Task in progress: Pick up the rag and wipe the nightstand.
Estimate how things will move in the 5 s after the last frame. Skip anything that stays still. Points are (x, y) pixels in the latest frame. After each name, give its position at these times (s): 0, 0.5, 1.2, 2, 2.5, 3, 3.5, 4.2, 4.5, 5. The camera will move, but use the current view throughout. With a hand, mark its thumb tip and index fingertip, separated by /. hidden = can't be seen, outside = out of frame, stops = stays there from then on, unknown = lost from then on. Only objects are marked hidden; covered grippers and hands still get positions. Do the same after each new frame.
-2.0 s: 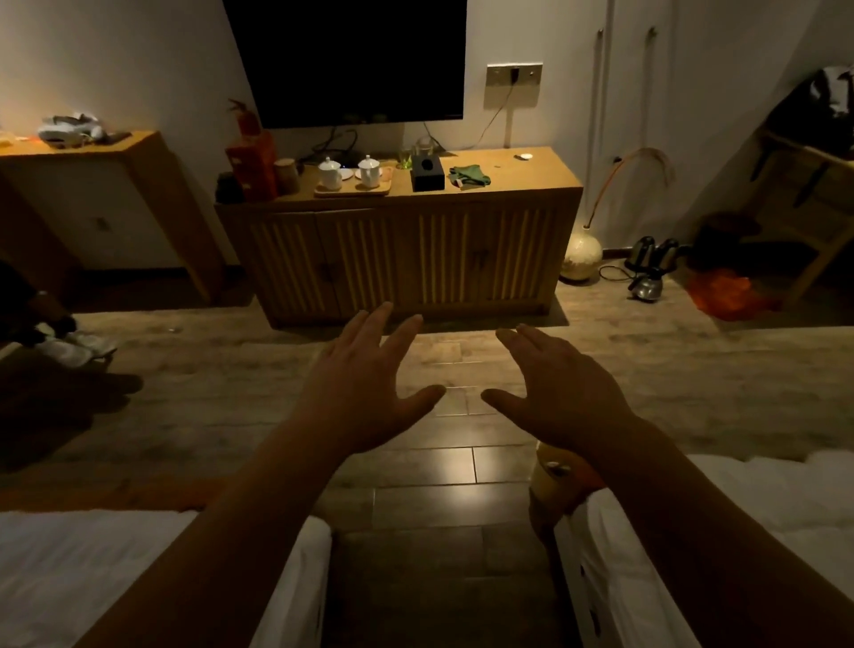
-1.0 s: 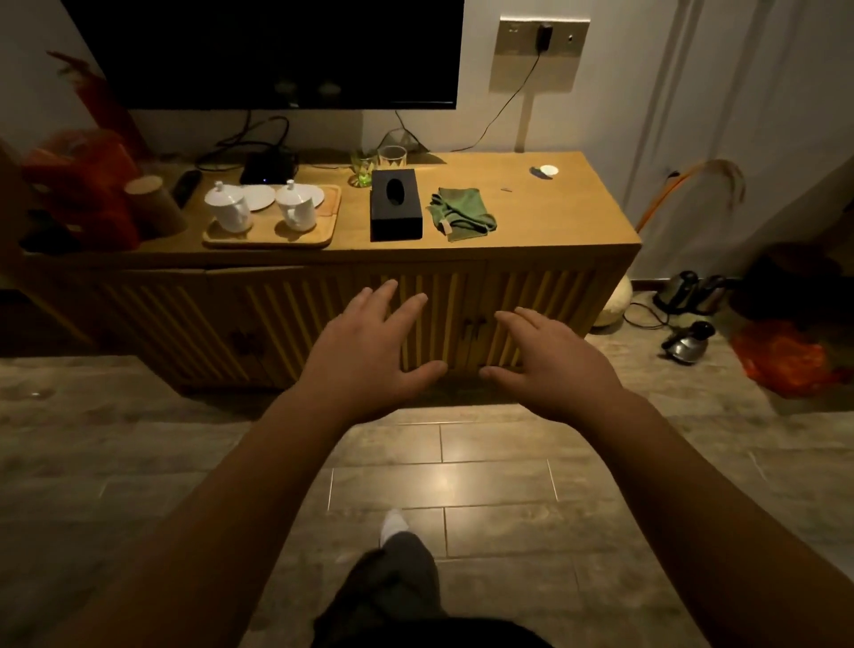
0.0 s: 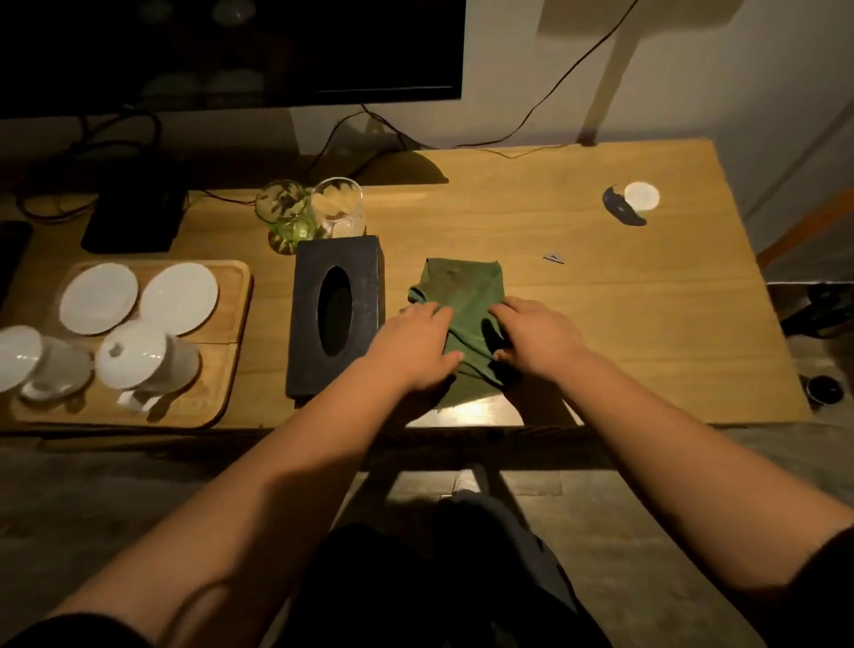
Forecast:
green rag: (464, 318) (468, 331) (521, 510) hidden hidden hidden hidden hidden hidden hidden
left hand: (462, 352)/(449, 302) (454, 359)/(445, 309) (489, 494)/(505, 463) unknown
right hand: (496, 355)/(493, 310) (495, 356)/(478, 309) (525, 546)/(566, 533) unknown

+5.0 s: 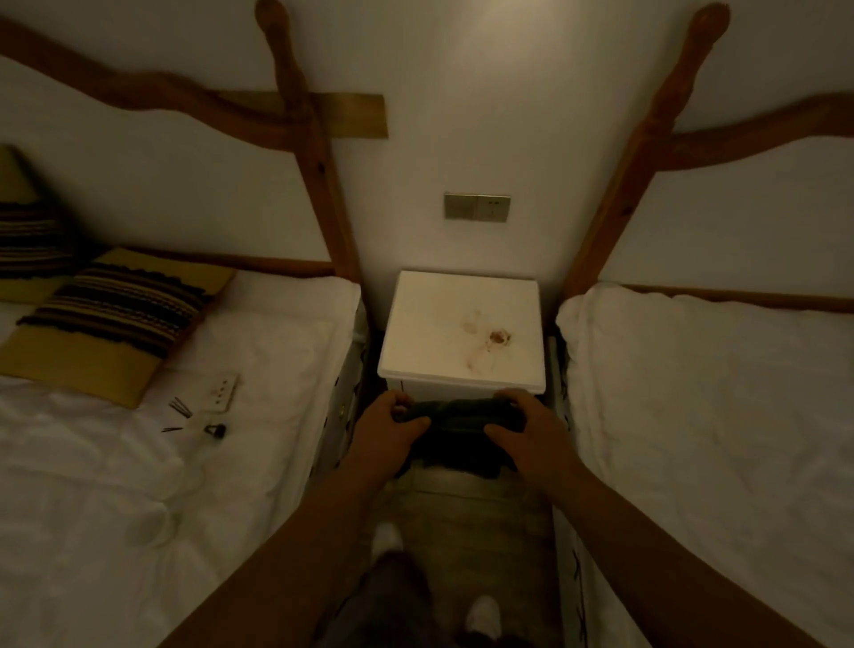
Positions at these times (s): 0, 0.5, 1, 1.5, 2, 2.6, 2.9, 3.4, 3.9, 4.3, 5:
green rag: (458, 433) (440, 333) (453, 324) (455, 303) (433, 353) (465, 327) (495, 304) (454, 346) (447, 350) (495, 342) (489, 313)
left hand: (426, 418)/(418, 408) (424, 325)/(420, 320) (442, 327)/(432, 313) (431, 351)/(425, 331) (423, 350)/(424, 333) (425, 347)/(425, 332) (425, 347)/(424, 332) (425, 348)/(424, 332) (425, 347)/(425, 332) (425, 347)/(424, 331) (417, 353)/(408, 338)
right hand: (485, 424)/(492, 392) (456, 331)/(466, 320) (469, 318)/(481, 310) (460, 308)/(464, 297) (437, 364)/(435, 348) (469, 332)/(470, 326) (500, 315)/(506, 302) (468, 348)/(468, 331) (462, 368)/(455, 353) (500, 362)/(503, 347) (494, 331)/(500, 315)

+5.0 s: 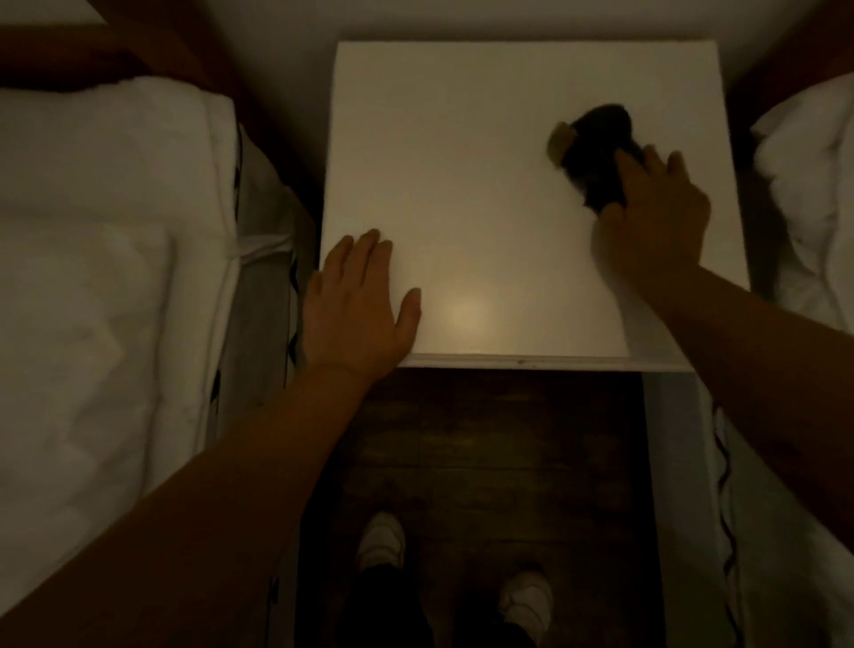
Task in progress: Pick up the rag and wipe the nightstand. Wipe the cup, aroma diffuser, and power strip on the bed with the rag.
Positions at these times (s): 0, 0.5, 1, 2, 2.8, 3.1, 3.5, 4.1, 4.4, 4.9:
green rag: (598, 152) (313, 265) (646, 270) (481, 298) outside hidden hidden hidden hidden hidden
left hand: (412, 291)/(383, 247) (432, 300)/(378, 233) (427, 300)/(412, 250) (360, 286)/(358, 251) unknown
right hand: (616, 204)/(627, 156) (395, 301)/(383, 295) (672, 330)/(673, 288) (495, 356)/(509, 307) unknown

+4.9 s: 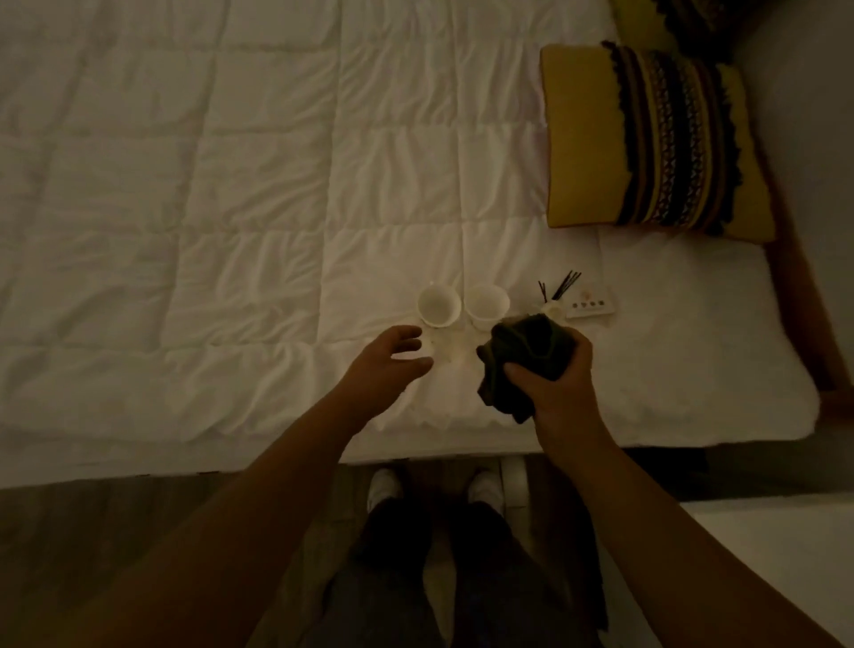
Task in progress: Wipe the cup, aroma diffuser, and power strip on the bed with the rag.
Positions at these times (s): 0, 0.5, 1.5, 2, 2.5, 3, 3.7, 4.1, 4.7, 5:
green rag: (523, 361) (442, 300) (466, 298) (451, 290) (422, 296) (429, 308) (405, 276) (417, 286) (454, 331) (443, 297)
white cup: (439, 309) (427, 307) (396, 303) (418, 307) (405, 297) (393, 288) (383, 307) (415, 328) (434, 300) (407, 299)
left hand: (432, 358)/(421, 331) (448, 329)/(433, 281) (417, 329)/(381, 278) (422, 304)/(410, 284) (398, 304)/(424, 297) (372, 286)/(413, 284) (392, 303)/(393, 288) (419, 337)/(405, 296) (428, 306)/(417, 282) (420, 307)/(405, 290)
right hand: (504, 368)/(549, 326) (432, 308)/(438, 295) (461, 307)/(458, 289) (452, 281)/(436, 271) (406, 300)/(428, 272) (421, 307)/(438, 286) (403, 295)/(396, 277) (419, 290)/(408, 269) (452, 293)/(460, 274) (436, 295)/(444, 273)

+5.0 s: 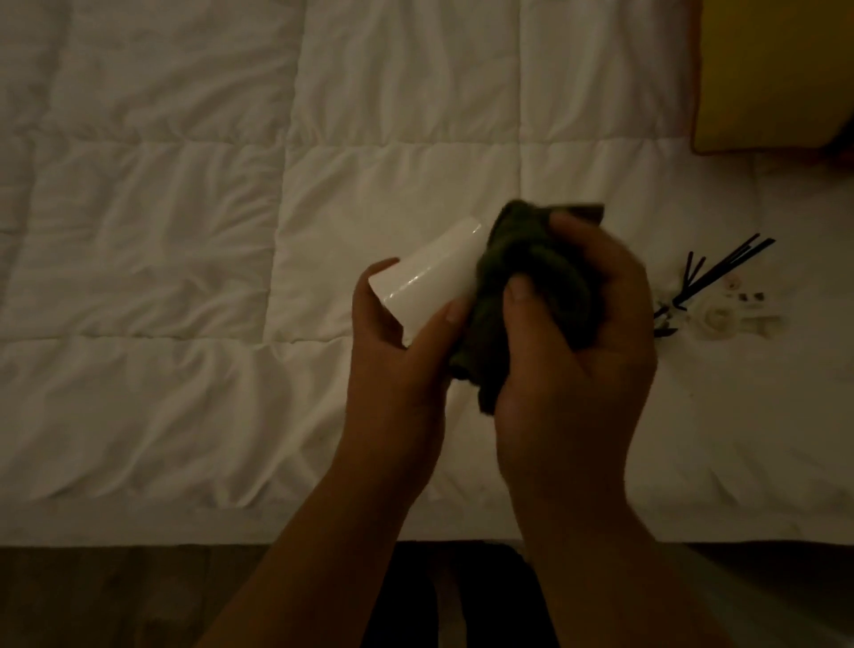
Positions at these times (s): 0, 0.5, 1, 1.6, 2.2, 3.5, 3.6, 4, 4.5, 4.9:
green rag: (531, 287) (451, 440) (641, 428) (698, 390) (575, 347) (597, 265) (605, 266) (603, 334) (690, 299) (678, 451)
white cup: (576, 292) (576, 292) (576, 292) (593, 339) (508, 338) (546, 347) (561, 343) (536, 277) (589, 344) (562, 290)
left hand: (462, 304)/(425, 259) (437, 285)/(412, 233) (493, 323)/(459, 225) (612, 386)/(592, 276) (578, 393)/(518, 279) (540, 363)/(511, 296) (559, 365)/(519, 289) (503, 295)/(567, 284) (592, 367)/(540, 282) (581, 322)/(551, 221)
right hand: (510, 280)/(545, 219) (461, 416)/(443, 383) (659, 417)/(653, 381) (643, 418)/(720, 350) (574, 365)/(568, 311) (606, 244)/(600, 213) (646, 253)/(608, 223) (563, 357)/(629, 290) (670, 304)/(717, 264) (675, 464)/(714, 401)

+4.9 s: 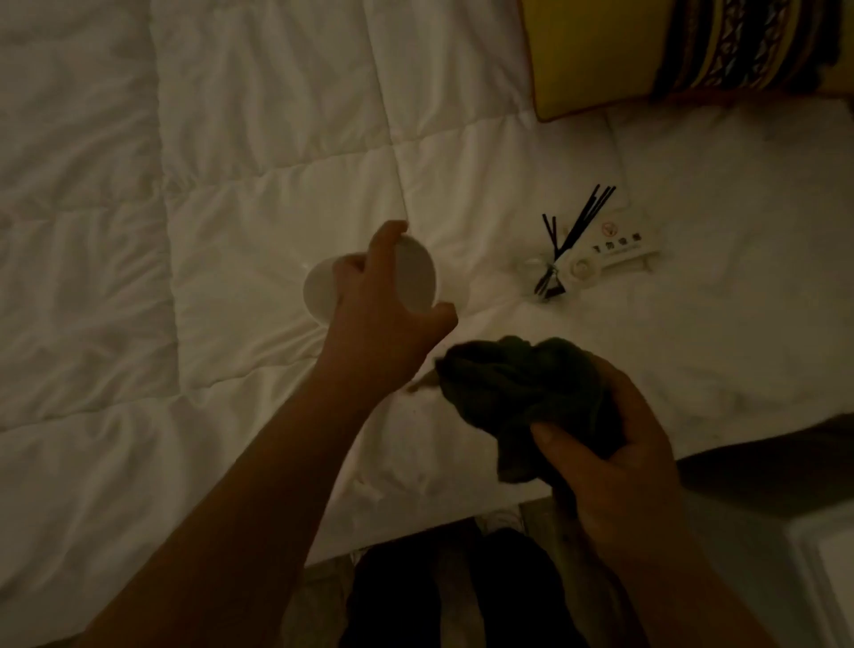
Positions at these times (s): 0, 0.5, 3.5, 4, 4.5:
green rag: (531, 398) (721, 385) hidden (638, 291) (667, 318)
white cup: (416, 278) (509, 267) stops
glass reed diffuser with white flower: (554, 271) (554, 271) hidden hidden (655, 241)
left hand: (455, 301)/(404, 215) (478, 314)/(444, 228) unknown
right hand: (528, 411)/(554, 346) (752, 386)/(719, 332) unknown

